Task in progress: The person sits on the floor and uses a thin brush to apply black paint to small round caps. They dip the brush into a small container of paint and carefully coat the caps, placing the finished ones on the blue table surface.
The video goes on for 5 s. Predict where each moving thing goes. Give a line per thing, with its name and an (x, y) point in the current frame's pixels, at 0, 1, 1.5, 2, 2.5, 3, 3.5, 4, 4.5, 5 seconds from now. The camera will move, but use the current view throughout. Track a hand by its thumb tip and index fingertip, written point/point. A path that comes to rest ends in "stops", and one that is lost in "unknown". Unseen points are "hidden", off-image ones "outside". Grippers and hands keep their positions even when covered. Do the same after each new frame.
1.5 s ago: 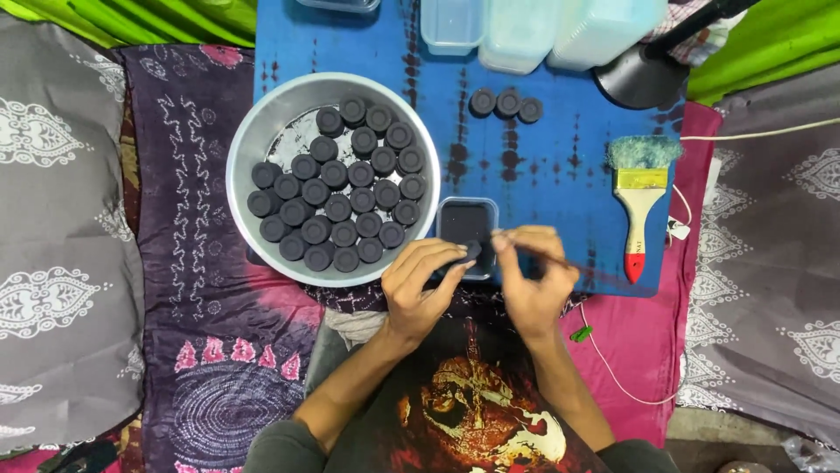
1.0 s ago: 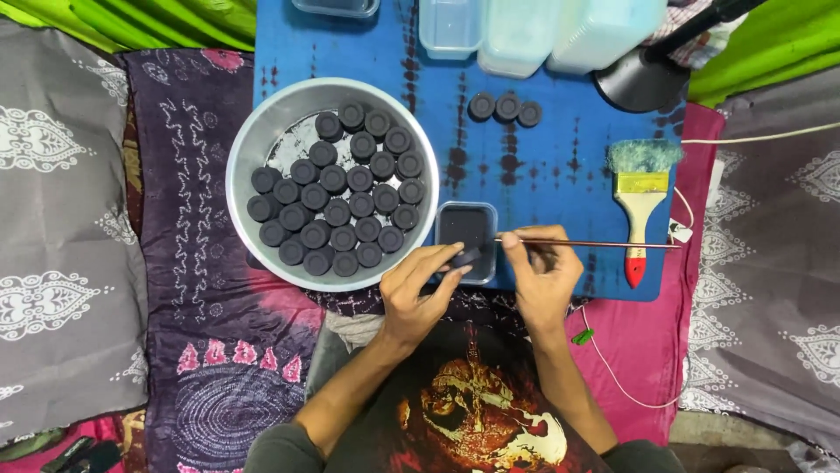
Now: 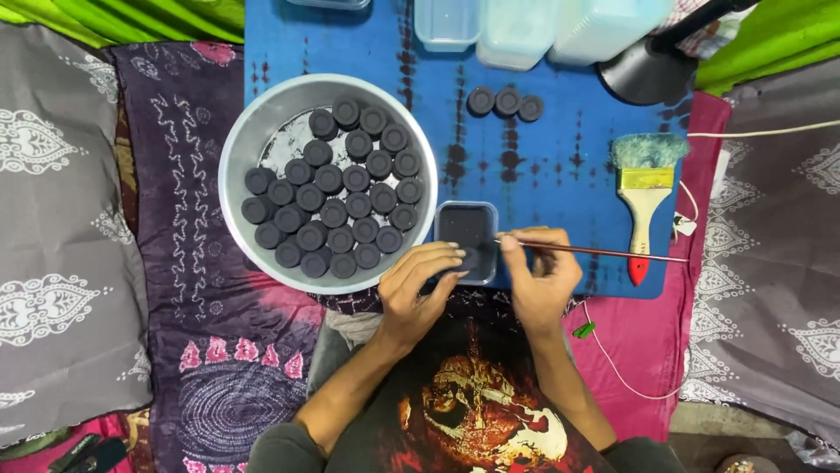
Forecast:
left hand: (463, 263)/(460, 259) (465, 258)/(464, 256) (466, 260)/(456, 255) (467, 259)/(457, 254) (465, 262)/(466, 260) (465, 260)/(464, 256) (467, 261)/(458, 258) (467, 260)/(455, 256) (475, 257)/(473, 234) (477, 276)/(468, 238)
right hand: (504, 239)/(515, 241) (499, 238)/(512, 241) (505, 246)/(517, 247) (495, 251)/(509, 253) (483, 249)/(496, 255) (494, 238)/(506, 243) (506, 237)/(516, 238) (498, 246)/(509, 248) (491, 251)/(508, 248) (504, 250)/(517, 246)

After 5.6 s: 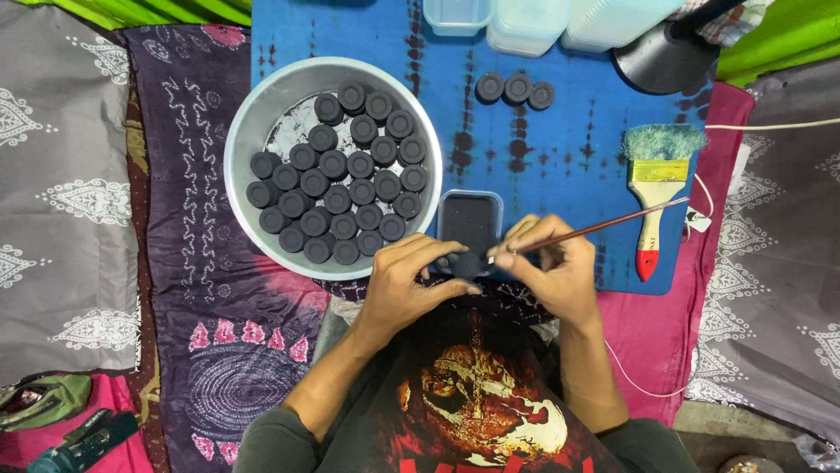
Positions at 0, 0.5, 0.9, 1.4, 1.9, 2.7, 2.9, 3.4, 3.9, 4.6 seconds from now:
thin red-handled paintbrush: (584, 231) (572, 221) (575, 224) (561, 265) (563, 255) (573, 232) (575, 237) (574, 234) (574, 233) (572, 243)
small round black cap: (466, 264) (465, 264) (466, 264) (465, 263) (469, 253) (458, 250) (458, 246) (456, 250) stops
left hand: (475, 284)/(463, 251) (478, 286)/(461, 256) (477, 286)/(459, 255) (475, 279)/(462, 252) (466, 258)/(465, 246) (462, 246)/(461, 240) (460, 246)/(464, 239) (463, 247)/(463, 240) stops
right hand: (492, 258)/(513, 253) (486, 254)/(504, 248) (488, 253)/(506, 247) (479, 264)/(472, 251) (479, 260)/(482, 249) (481, 240)/(502, 242) (479, 240)/(499, 242) (481, 237)/(502, 242) (489, 230)/(509, 234) (485, 235)/(503, 241)

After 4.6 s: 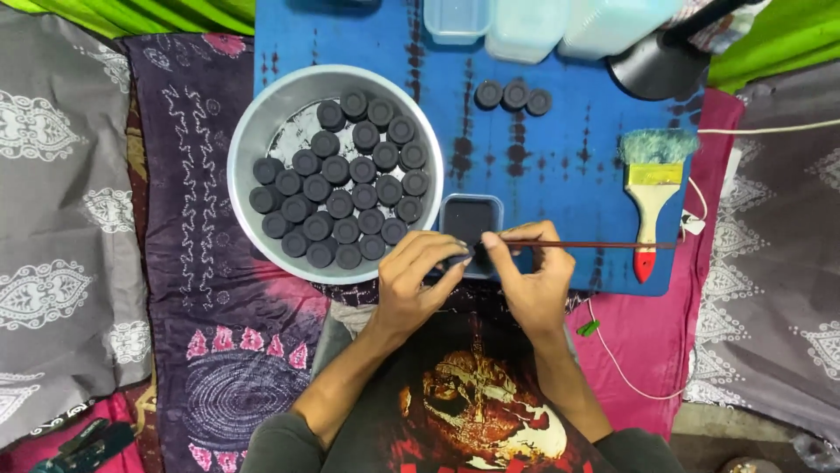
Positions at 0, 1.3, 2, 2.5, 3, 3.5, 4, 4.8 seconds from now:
small round black cap: (459, 256) (458, 252) (460, 253) (460, 252) (461, 253) (461, 253) (458, 249) (474, 247)
left hand: (467, 254)/(465, 249) (461, 247)/(463, 245) (461, 246)/(463, 246) (460, 247)/(462, 246) (464, 249)/(464, 247) (464, 248)/(462, 244) (468, 247)/(460, 238) (484, 258)/(474, 233)
right hand: (486, 237)/(504, 242) (502, 233)/(519, 238) (491, 234)/(507, 242) (486, 235)/(501, 246) (484, 243)/(502, 250) (479, 247)/(498, 254) (492, 237)/(510, 244) (508, 234)/(521, 235)

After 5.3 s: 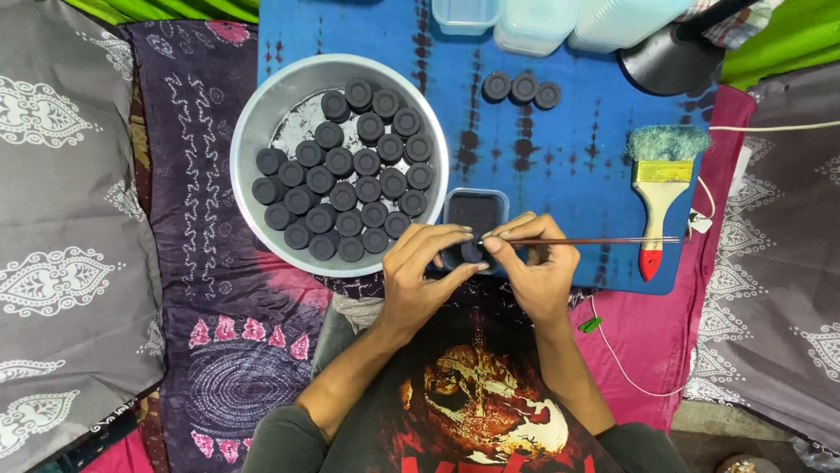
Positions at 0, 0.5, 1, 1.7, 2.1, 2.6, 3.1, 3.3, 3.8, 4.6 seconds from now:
thin red-handled paintbrush: (579, 240) (569, 243) (567, 240) (572, 232) (574, 230) (574, 224) (577, 244) (578, 238) (578, 253) (567, 257)
left hand: (484, 255)/(472, 237) (481, 255)/(465, 240) (478, 256)/(459, 239) (475, 260)/(455, 240) (479, 260)/(460, 238) (480, 262)/(465, 237) (478, 255)/(471, 228) stops
right hand: (480, 236)/(500, 241) (476, 245)/(495, 249) (481, 240)/(501, 245) (495, 230)/(513, 241) (486, 236)/(508, 243) (489, 235)/(509, 236) (503, 253)/(520, 247) (496, 249)/(522, 244) (495, 249)/(521, 248) (481, 263)/(508, 262)

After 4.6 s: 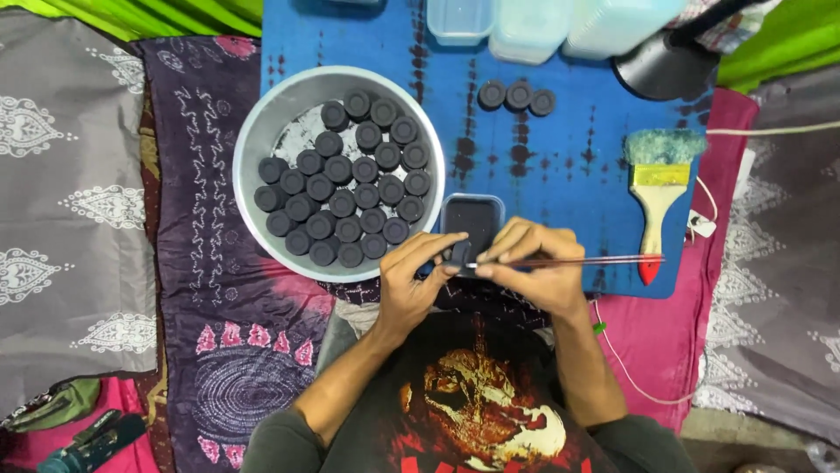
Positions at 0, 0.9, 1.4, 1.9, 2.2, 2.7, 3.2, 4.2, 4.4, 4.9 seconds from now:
thin red-handled paintbrush: (562, 261) (567, 261) (567, 256) (574, 250) (566, 264) (566, 265) (573, 240) (571, 217) stops
right hand: (477, 268)/(503, 267) (476, 267)/(504, 267) (478, 265)/(507, 264) (488, 248)/(516, 252) (481, 259)/(510, 264) (484, 256)/(513, 262) (503, 234)/(523, 243) (497, 218)/(520, 223) (492, 220)/(514, 221) (505, 216)/(527, 219)

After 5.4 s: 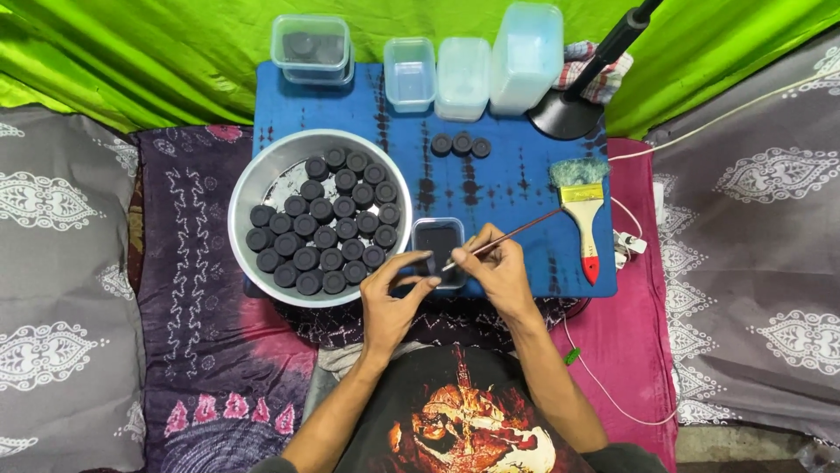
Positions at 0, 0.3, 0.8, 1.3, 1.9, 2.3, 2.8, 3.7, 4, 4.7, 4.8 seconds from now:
thin red-handled paintbrush: (499, 240) (504, 235) (512, 235) (514, 241) (508, 243) (509, 255) (511, 239) (515, 247) (517, 244) (523, 229) (520, 238)
left hand: (440, 275)/(429, 254) (440, 277)/(419, 247) (442, 282)/(422, 251) (436, 277)/(425, 258) (430, 278)/(420, 257) (441, 277)/(433, 257) (447, 282)/(441, 263) (445, 274)/(437, 255) (443, 275)/(437, 256) (439, 269)/(446, 246) (449, 273)/(452, 254)
right hand: (454, 251)/(470, 255) (457, 243)/(472, 249) (460, 236)/(474, 242) (464, 244)/(481, 253) (457, 249)/(470, 254) (446, 262)/(468, 267) (462, 241)/(476, 250) (465, 259)/(481, 266) (467, 255)/(481, 260) (492, 259)/(509, 230) (504, 264)/(527, 228)

